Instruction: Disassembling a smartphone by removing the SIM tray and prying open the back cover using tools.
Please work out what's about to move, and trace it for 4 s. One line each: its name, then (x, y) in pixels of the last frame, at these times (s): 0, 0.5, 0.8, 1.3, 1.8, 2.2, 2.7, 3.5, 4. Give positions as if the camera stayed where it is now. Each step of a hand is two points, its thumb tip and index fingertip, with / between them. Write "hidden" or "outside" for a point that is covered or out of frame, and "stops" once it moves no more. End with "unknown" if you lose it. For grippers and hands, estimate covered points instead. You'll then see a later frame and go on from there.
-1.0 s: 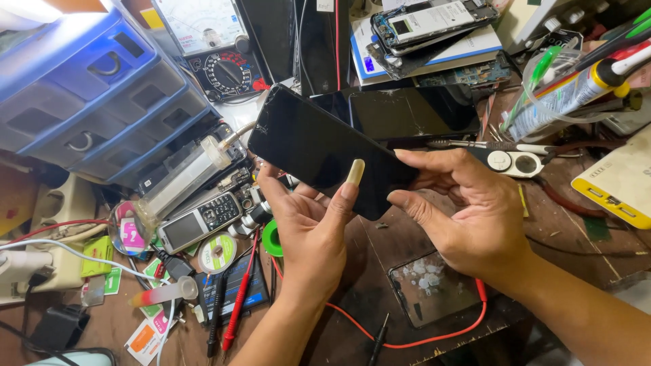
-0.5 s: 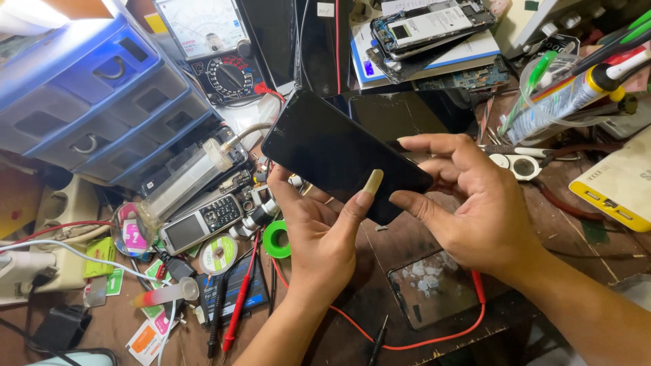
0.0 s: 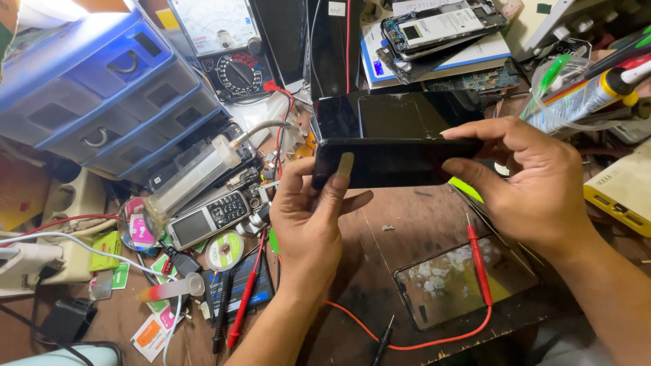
black Samsung smartphone: (395, 163) (411, 175) (403, 176) (406, 189) (403, 185) (462, 150) (388, 167) (394, 188) (396, 190)
left hand: (345, 173)/(335, 173) (354, 225)/(341, 135) (354, 217)/(340, 149) (357, 209)/(352, 167) (320, 187)/(350, 163) (372, 184)/(372, 161) (404, 201)/(388, 177) (360, 175)/(361, 163) (357, 174)/(360, 165)
right hand: (444, 163)/(452, 132) (478, 169)/(472, 163) (460, 182)/(456, 166) (459, 195)/(433, 183) (419, 214)/(446, 172) (499, 145)/(539, 106) (408, 218)/(444, 119) (407, 234)/(403, 142) (408, 234)/(400, 151)

